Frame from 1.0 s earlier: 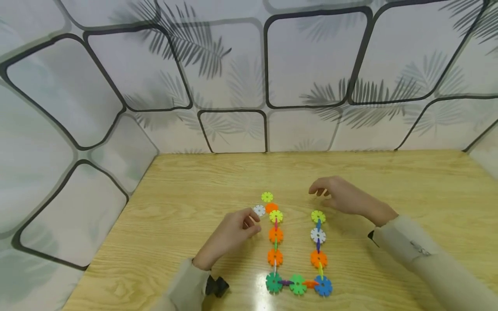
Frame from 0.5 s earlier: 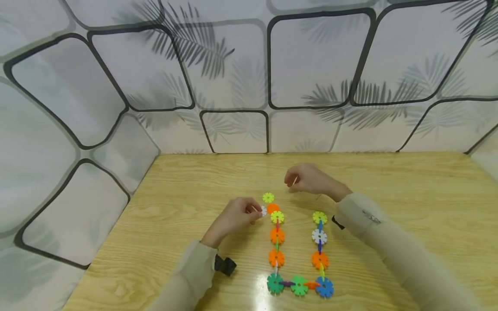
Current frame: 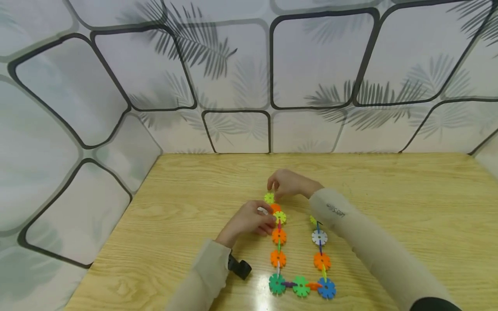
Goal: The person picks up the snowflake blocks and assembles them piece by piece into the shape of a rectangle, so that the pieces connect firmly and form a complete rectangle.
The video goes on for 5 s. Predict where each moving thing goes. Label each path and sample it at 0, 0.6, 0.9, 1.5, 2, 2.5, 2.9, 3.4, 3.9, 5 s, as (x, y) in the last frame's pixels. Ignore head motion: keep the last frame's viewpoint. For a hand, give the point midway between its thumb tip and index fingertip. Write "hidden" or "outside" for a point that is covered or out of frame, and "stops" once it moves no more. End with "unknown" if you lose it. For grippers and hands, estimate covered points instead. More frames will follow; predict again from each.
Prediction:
yellow snowflake block: (269, 199) (271, 197) (279, 190) (300, 202) (295, 213) (292, 216) (291, 218) (291, 218) (287, 216) (284, 216)
right hand: (272, 195) (276, 194) (280, 190) (301, 202) (300, 214) (297, 218) (296, 222) (293, 221) (289, 198) (276, 207)

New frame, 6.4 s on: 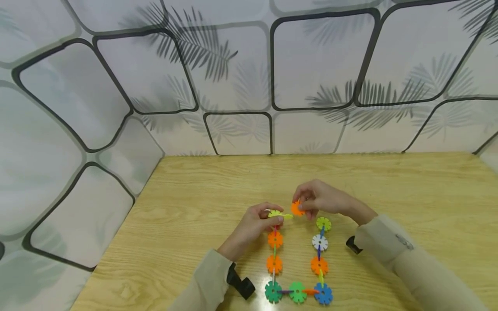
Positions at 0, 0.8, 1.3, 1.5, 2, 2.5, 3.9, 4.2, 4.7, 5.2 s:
multicolored snowflake block frame: (297, 260) (303, 258) (303, 259) (301, 261) (290, 265) (281, 267) (301, 261) (310, 257) (314, 255) (312, 253)
yellow snowflake block: (286, 216) (287, 215) (286, 216) (282, 219) (270, 224) (261, 226) (290, 218) (299, 215) (299, 213) (295, 212)
orange snowflake block: (298, 208) (298, 212) (296, 214) (292, 216) (280, 221) (270, 223) (300, 218) (310, 215) (310, 212) (305, 210)
white snowflake block: (263, 208) (263, 208) (263, 208) (263, 208) (263, 208) (263, 208) (306, 198) (318, 199) (323, 203) (320, 206)
left hand: (282, 214) (282, 213) (282, 214) (277, 215) (263, 221) (255, 224) (284, 216) (295, 213) (294, 211) (290, 210)
right hand: (296, 206) (297, 210) (296, 212) (290, 208) (278, 197) (268, 202) (304, 197) (316, 198) (322, 202) (320, 206)

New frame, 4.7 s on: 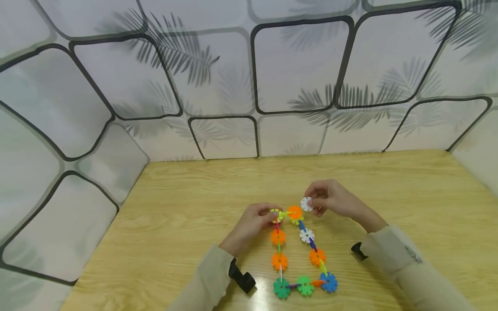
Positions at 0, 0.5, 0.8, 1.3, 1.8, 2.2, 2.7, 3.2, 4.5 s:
multicolored snowflake block frame: (300, 254) (297, 252) (296, 251) (294, 251) (294, 250) (295, 252) (287, 249) stops
yellow snowflake block: (285, 213) (281, 212) (280, 212) (280, 212) (279, 212) (280, 212) (273, 211) stops
orange snowflake block: (295, 213) (290, 211) (289, 211) (289, 211) (288, 212) (290, 212) (284, 211) stops
white snowflake block: (307, 204) (303, 207) (301, 208) (299, 209) (299, 211) (299, 210) (293, 210) stops
right hand: (306, 202) (305, 206) (303, 208) (299, 212) (299, 213) (298, 213) (292, 213) (300, 208) (301, 209)

